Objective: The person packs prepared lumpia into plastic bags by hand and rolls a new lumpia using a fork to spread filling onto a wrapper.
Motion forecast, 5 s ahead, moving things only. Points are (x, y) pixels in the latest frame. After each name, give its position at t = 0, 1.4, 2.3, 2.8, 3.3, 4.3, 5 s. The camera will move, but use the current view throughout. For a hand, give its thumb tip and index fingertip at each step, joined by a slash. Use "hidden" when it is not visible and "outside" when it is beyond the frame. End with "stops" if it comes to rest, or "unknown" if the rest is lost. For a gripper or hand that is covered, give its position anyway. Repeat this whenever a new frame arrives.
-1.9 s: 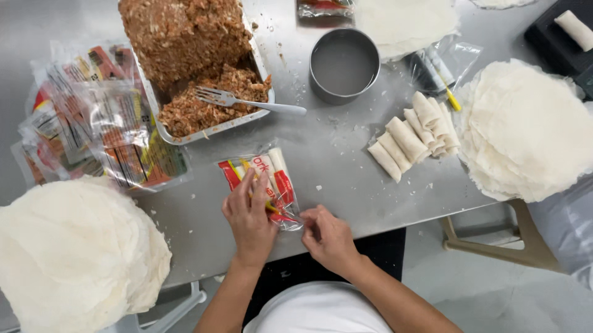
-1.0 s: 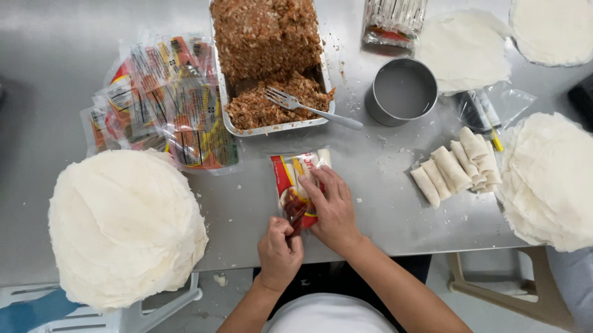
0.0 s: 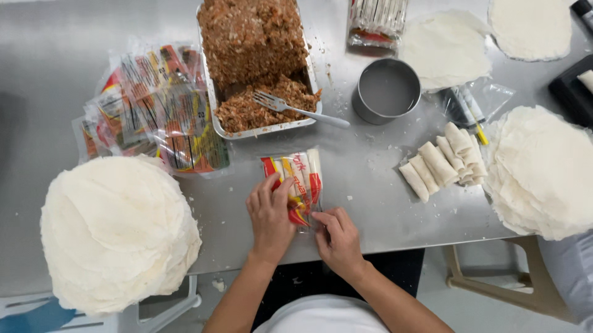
bunch of rolled lumpia: hidden (373, 183) (366, 219) (367, 217) (372, 214) (357, 216) (353, 225)
left hand: (288, 200)/(288, 178) (377, 187)/(375, 168) (368, 229)/(373, 215) (372, 225)/(371, 203) (373, 226)/(372, 215) (365, 222)/(364, 209) (357, 212)/(352, 193)
right hand: (322, 223)/(314, 214) (432, 164)/(446, 150) (387, 227)/(377, 206) (412, 186)/(416, 169) (390, 211)/(388, 195) (384, 213)/(384, 191) (354, 251)/(367, 213)

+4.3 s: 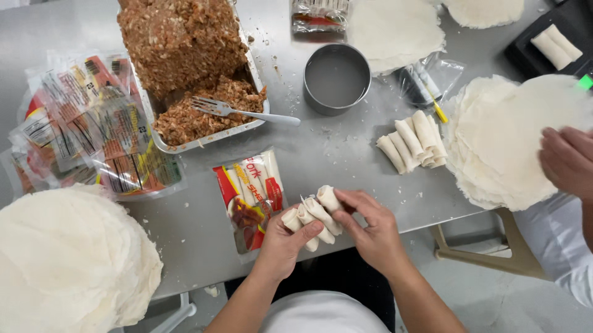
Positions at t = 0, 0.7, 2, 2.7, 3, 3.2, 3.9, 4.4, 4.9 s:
bunch of rolled lumpia: (313, 219) (307, 230) (278, 237) hidden hidden hidden hidden hidden hidden
plump rolled lumpia: hidden hidden hidden hidden (417, 126) (404, 127) (303, 200) (357, 174) (312, 156)
slim rolled lumpia: hidden hidden hidden hidden hidden hidden (365, 159) (375, 178) (364, 173)
left hand: (321, 224)/(321, 210) (306, 218)/(301, 198) (265, 265)/(262, 270) (271, 272)/(263, 276) (293, 263)/(288, 256) (319, 228)/(322, 202) (302, 213)/(301, 187) (367, 186)/(363, 175) (296, 222)/(277, 186)
right hand: (339, 213)/(338, 189) (314, 256)/(325, 213) (271, 259)/(281, 219) (289, 255)/(299, 241) (404, 143)/(412, 123) (401, 137)/(406, 120) (376, 158)/(380, 138) (373, 179)/(379, 159) (314, 168)/(319, 140)

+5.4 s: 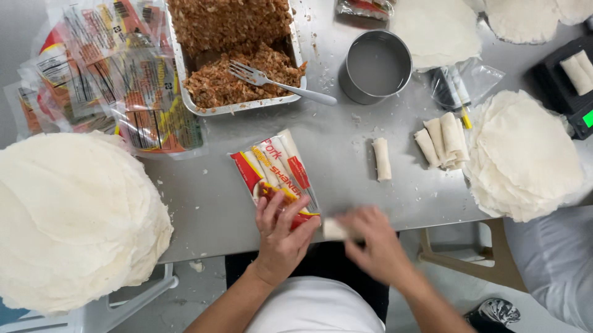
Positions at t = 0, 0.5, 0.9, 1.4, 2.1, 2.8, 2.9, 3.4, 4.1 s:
red and yellow printed plastic lumpia bag: (277, 180) (282, 183) (279, 173) (288, 184) (281, 198) (279, 202) (286, 203) (361, 133) outside
plump rolled lumpia: (341, 228) (323, 218) hidden hidden hidden hidden hidden hidden hidden
left hand: (315, 222)/(318, 220) (302, 221)/(304, 205) (325, 202)/(312, 167) (282, 220)/(290, 178) (316, 225)/(300, 171) (326, 161)/(317, 159) (319, 155)/(311, 162) (245, 211)/(244, 193) (98, 223)/(64, 205)
right hand: (346, 233)/(339, 213) (316, 228)/(330, 219) (331, 198)/(336, 198) (308, 231)/(314, 233) (353, 162)/(332, 164) (321, 222)/(327, 224) (329, 218)/(338, 221) (382, 74)/(366, 75) (411, 25)/(420, 13)

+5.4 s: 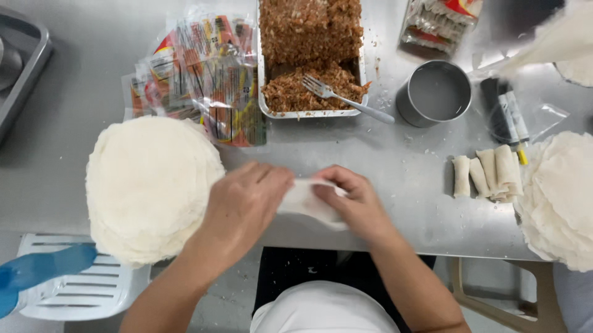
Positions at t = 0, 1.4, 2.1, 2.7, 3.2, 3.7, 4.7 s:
metal fork: (347, 100) (344, 95) (366, 200) (358, 180) (337, 103) (343, 104) (343, 104)
thin lumpia wrapper: (310, 201) (324, 183) (323, 184) (322, 184) (327, 168) (322, 172) (327, 169)
left hand: (284, 189)/(296, 186) (320, 218)/(299, 181) (318, 227)/(296, 187) (315, 229)/(301, 191) (301, 169)/(303, 160) (308, 199)/(319, 193) (303, 198)/(312, 192)
right hand: (314, 191)/(312, 181) (358, 98)/(350, 98) (387, 208)/(374, 204) (370, 184)/(359, 179) (345, 116)/(334, 115) (326, 193)/(324, 192) (307, 205)/(307, 191)

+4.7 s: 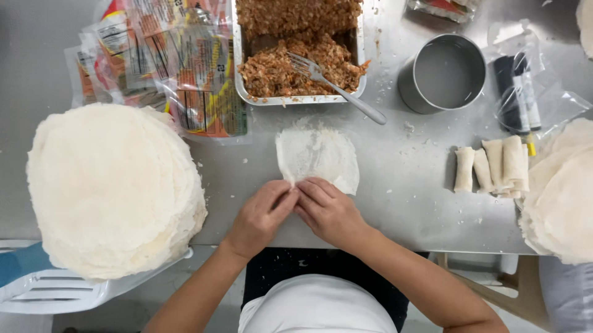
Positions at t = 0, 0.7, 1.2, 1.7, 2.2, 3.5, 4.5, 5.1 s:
thin lumpia wrapper: (317, 164) (307, 158) (311, 166) (311, 198) (316, 195) (315, 173) (316, 152) (486, 160)
left hand: (289, 198)/(299, 192) (307, 197)/(307, 194) (312, 201)/(317, 193) (314, 236)/(314, 231) (313, 233)/(311, 234) (303, 179)/(313, 175) (309, 162)/(311, 149) (314, 247)/(316, 229)
right hand: (294, 207)/(293, 191) (312, 197)/(308, 192) (403, 119)/(416, 85) (312, 195)/(304, 155) (331, 190)/(329, 151) (321, 175)/(325, 173) (316, 160)/(318, 149) (459, 179)/(484, 173)

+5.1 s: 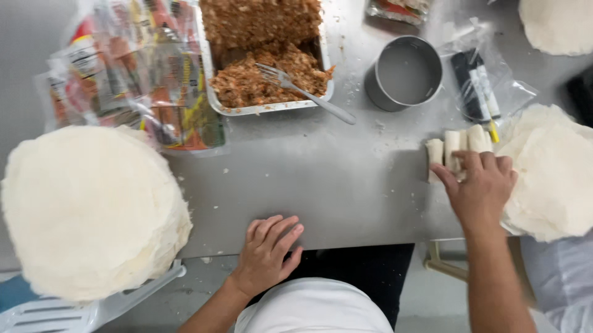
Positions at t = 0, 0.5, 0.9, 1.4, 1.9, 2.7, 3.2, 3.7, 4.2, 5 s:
metal fork: (305, 93) (305, 93) (305, 93) (305, 93) (305, 93) (316, 85) (343, 81) (336, 82) (326, 208) (333, 200)
thin lumpia wrapper: hidden (88, 211) (74, 219) outside (296, 219) (280, 188) (285, 195) (284, 195) stops
left hand: (300, 249)/(299, 230) (116, 243)/(109, 231) (59, 225)/(63, 228) outside (259, 218)/(256, 216) (340, 221)/(324, 174) (277, 224)/(252, 204) (278, 224)/(254, 205) (287, 231)/(259, 207) (285, 233)/(261, 200)
right hand: (432, 170)/(454, 162) (363, 183)/(363, 176) (367, 192)/(365, 186) (341, 202)/(338, 193) (322, 199)/(322, 177) (337, 105)/(319, 89) (379, 82)/(347, 81) (360, 88)/(336, 82) (350, 210)/(334, 200) (354, 206)/(340, 203)

